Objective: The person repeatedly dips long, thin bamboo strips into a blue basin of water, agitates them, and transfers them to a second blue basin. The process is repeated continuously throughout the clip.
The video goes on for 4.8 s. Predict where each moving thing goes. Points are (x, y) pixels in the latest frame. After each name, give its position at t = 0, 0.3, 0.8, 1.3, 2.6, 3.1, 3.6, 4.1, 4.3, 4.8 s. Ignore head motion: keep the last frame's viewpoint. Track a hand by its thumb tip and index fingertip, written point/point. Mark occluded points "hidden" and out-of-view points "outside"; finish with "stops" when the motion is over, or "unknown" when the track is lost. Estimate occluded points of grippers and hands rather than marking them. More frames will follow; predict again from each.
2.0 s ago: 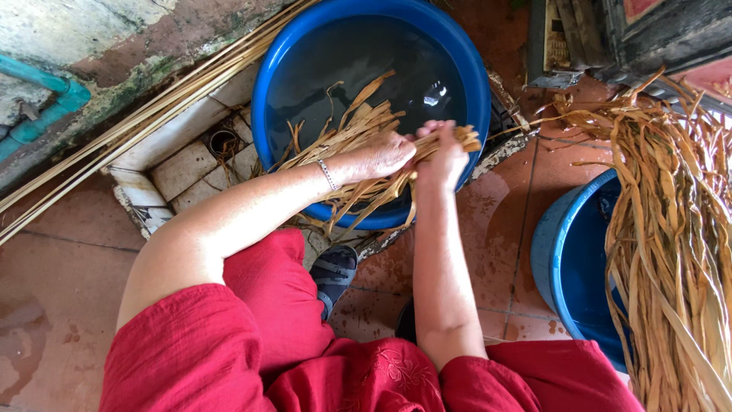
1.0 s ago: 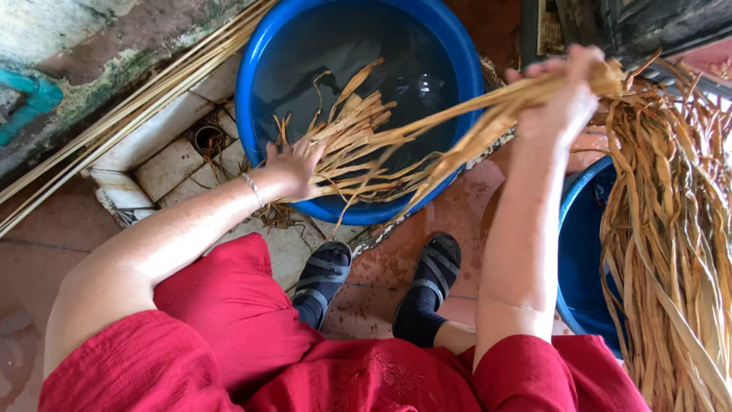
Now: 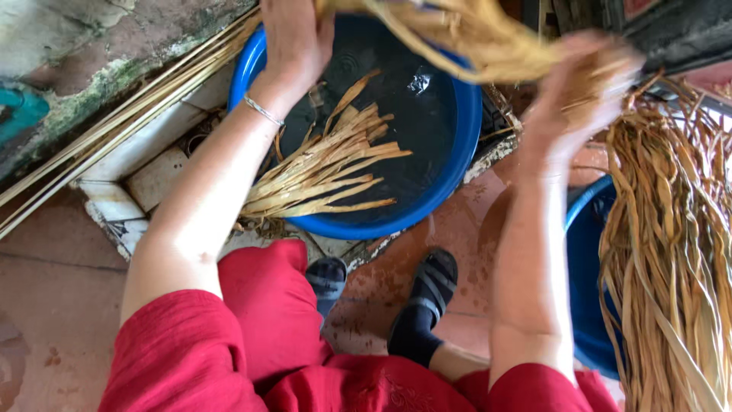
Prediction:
bunch of tan bamboo strips: (475, 40) (384, 83) (391, 104) (574, 83) (682, 288) hidden hidden hidden hidden hidden
right hand: (584, 55)/(578, 62) (414, 147)/(410, 128) (408, 143)/(415, 142) outside outside outside outside outside/(489, 381) outside/(500, 389) outside/(511, 393)

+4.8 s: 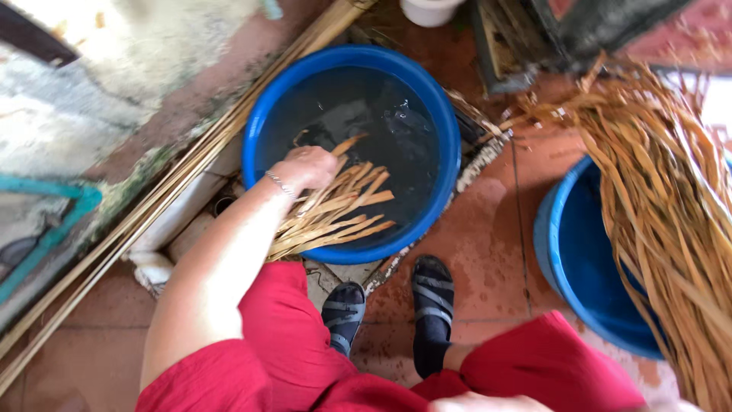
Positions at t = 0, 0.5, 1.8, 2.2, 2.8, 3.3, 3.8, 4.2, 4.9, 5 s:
thin bunch of tan bamboo strips: hidden hidden (337, 173) (372, 158) (377, 184) (408, 153) (431, 165) (450, 135) (390, 110) (389, 111)
left hand: (324, 175)/(326, 175) (331, 179)/(333, 177) (348, 174)/(348, 175) (379, 158)/(387, 157) (406, 130)/(410, 155) (406, 151)/(407, 175) (379, 185)/(373, 204) (349, 165)/(352, 173) (302, 212)/(303, 202) (303, 210)/(301, 204)
right hand: (541, 364)/(474, 333) (536, 346)/(464, 331) (418, 191)/(411, 197) (410, 103)/(405, 104) (430, 92)/(411, 108) (492, 71)/(478, 78) (597, 79)/(576, 80) (607, 72)/(584, 79) (404, 184)/(397, 176) (404, 198)/(396, 189)

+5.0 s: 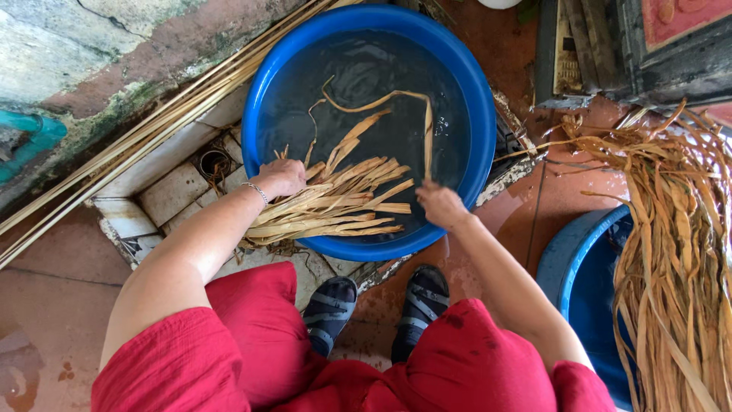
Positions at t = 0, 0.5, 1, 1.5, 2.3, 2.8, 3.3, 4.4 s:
thin bunch of tan bamboo strips: (423, 98) (409, 112) (433, 192) (407, 211) (462, 193) (490, 200) (501, 185) (417, 178)
left hand: (304, 187)/(303, 179) (312, 164)/(302, 168) (438, 165)/(435, 174) (451, 174)/(450, 192) (444, 202)/(433, 221) (409, 208)/(397, 223) (351, 173)/(347, 176) (355, 156)/(356, 158)
right hand: (417, 199)/(410, 187) (462, 154)/(457, 146) (469, 155)/(462, 148) (461, 168)/(443, 163) (561, 155)/(553, 157) (626, 177)/(624, 182) (707, 192)/(681, 193) (473, 157)/(467, 161)

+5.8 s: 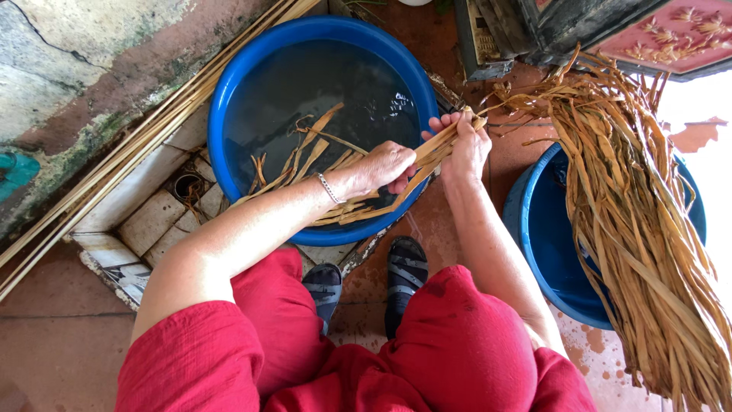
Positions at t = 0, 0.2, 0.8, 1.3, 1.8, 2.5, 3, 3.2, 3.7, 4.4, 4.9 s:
thin bunch of tan bamboo strips: (417, 166) (416, 169) (440, 167) (449, 146) (395, 121) (382, 172) (392, 182) (395, 177) (422, 160) (449, 151) (467, 145)
left hand: (413, 150)/(410, 173) (403, 161)/(399, 183) (364, 179)/(359, 196) (308, 158)/(308, 169) (286, 194)/(285, 192) (368, 159)/(367, 154) (399, 144)/(404, 154) (405, 148)/(402, 164) (395, 156)/(389, 176) (366, 170)/(355, 187) (301, 176)/(293, 191)
right hand: (463, 112)/(449, 117) (486, 116)/(476, 118) (561, 125)/(550, 125) (598, 106)/(584, 107) (433, 105)/(427, 106) (387, 140)/(385, 135) (411, 136)/(398, 136) (417, 133)/(405, 139) (479, 114)/(472, 120) (564, 114)/(557, 115) (630, 117)/(626, 118)

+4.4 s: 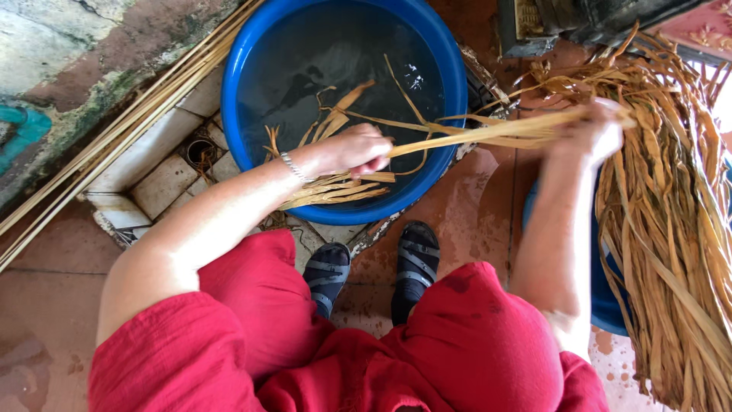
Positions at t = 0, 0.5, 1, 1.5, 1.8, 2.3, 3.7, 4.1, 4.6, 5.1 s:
thin bunch of tan bamboo strips: (475, 135) (495, 131) (496, 124) (435, 90) (434, 99) (435, 115) (424, 145) (436, 158) (436, 163) (443, 155)
left hand: (385, 151)/(372, 168) (315, 151)/(306, 168) (285, 139)/(283, 146) (319, 147)/(323, 142) (310, 124)/(313, 128) outside/(312, 2) (379, 114)/(382, 123) (413, 123)/(421, 124) (440, 124)/(436, 133) (438, 133)/(432, 156)
right hand: (607, 102)/(600, 103) (684, 111)/(679, 112) (709, 110)/(695, 115) (492, 88)/(483, 90) (490, 93)/(480, 98) (487, 103)/(497, 98) (444, 120)/(444, 114) (466, 112)/(465, 107) (454, 117)/(453, 118) (492, 101)/(485, 106)

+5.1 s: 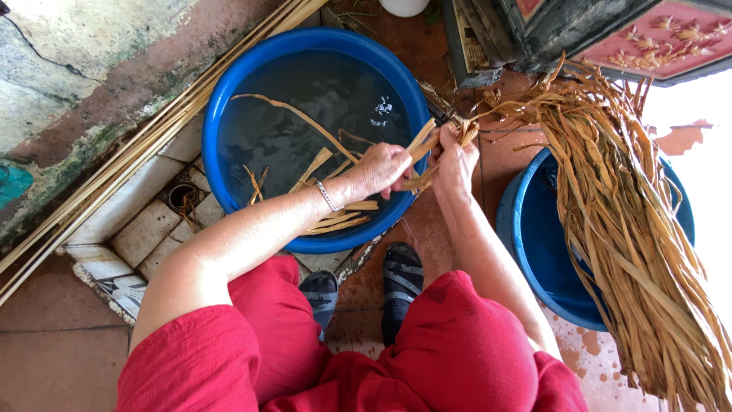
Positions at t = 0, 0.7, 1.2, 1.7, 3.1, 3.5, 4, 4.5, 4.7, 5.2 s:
thin bunch of tan bamboo strips: (414, 177) (456, 156) (477, 146) (433, 156) (424, 169) (436, 163) (460, 137) (435, 134) (416, 147) (402, 173)
left hand: (406, 157)/(403, 179) (362, 179)/(354, 195) (310, 185)/(309, 194) (344, 144)/(346, 144) (375, 165)/(366, 185) (349, 182)/(340, 192) (288, 162)/(289, 155) (307, 179)/(303, 167) (309, 175)/(302, 169) (371, 137)/(378, 138)
right hand: (451, 126)/(446, 131) (567, 124)/(570, 122) (634, 116)/(633, 119) (481, 105)/(483, 102) (482, 110)/(477, 117) (533, 114)/(531, 113) (616, 78)/(596, 86) (508, 88)/(502, 89) (468, 111)/(474, 105) (418, 122)/(414, 129)

